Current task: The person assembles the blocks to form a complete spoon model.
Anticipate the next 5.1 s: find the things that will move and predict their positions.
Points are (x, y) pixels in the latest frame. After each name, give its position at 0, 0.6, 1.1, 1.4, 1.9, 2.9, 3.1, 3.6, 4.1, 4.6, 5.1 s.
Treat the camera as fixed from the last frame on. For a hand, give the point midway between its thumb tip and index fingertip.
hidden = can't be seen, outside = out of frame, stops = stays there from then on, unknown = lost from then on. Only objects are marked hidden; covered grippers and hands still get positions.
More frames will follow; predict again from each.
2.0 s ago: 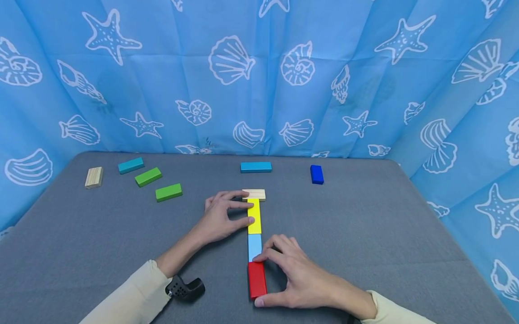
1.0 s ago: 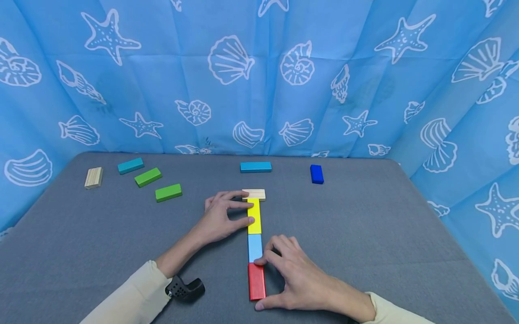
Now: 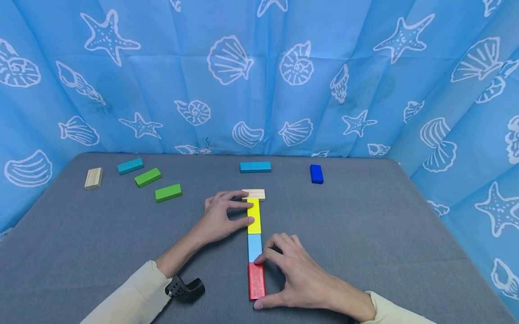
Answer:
right hand: (259, 284) (262, 274) (268, 259) (277, 241) (288, 214) (305, 172) (311, 169) (321, 168) stops

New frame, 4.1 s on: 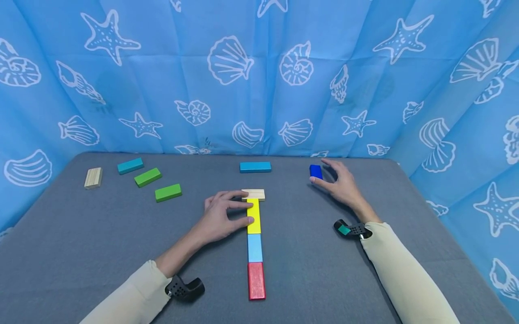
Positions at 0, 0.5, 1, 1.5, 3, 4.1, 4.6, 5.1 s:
long teal block: (255, 167) (255, 167) (255, 167) (255, 167) (255, 167) (258, 168) (252, 175) (251, 183)
right hand: (322, 169) (323, 170) (322, 171) (318, 168) (274, 167) (273, 171) (270, 175) (269, 183)

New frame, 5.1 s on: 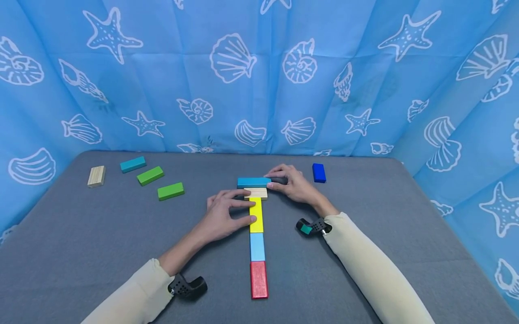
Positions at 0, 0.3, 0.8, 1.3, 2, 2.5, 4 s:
right hand: (272, 182) (271, 183) (271, 183) (272, 184) (274, 178) (296, 169) (324, 172)

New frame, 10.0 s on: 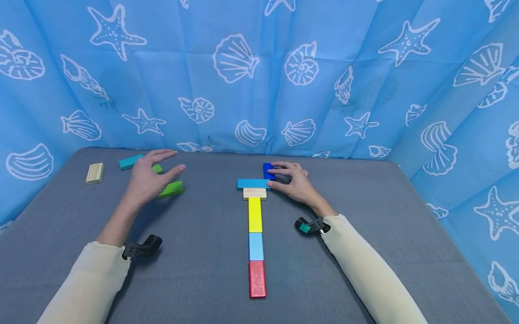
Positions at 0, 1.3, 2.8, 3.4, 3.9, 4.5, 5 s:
natural wood block: (95, 173) (95, 172) (104, 177) (104, 178) (104, 177) (104, 178) (108, 170)
left hand: (185, 159) (99, 168) (107, 175) (106, 174) (106, 175) (106, 176) (109, 167)

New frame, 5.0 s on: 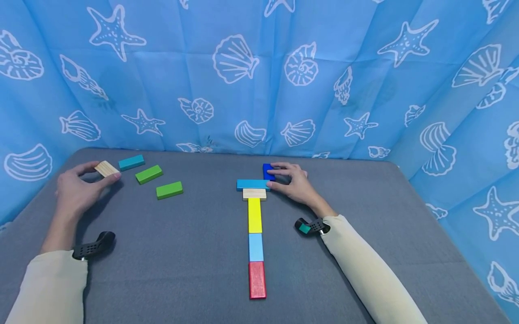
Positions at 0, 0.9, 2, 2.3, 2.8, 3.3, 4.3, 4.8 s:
natural wood block: (107, 170) (161, 162) (226, 167) (234, 168) stops
left hand: (109, 168) (167, 160) (233, 167) (240, 167) (243, 169) (241, 168) (224, 165) (194, 177)

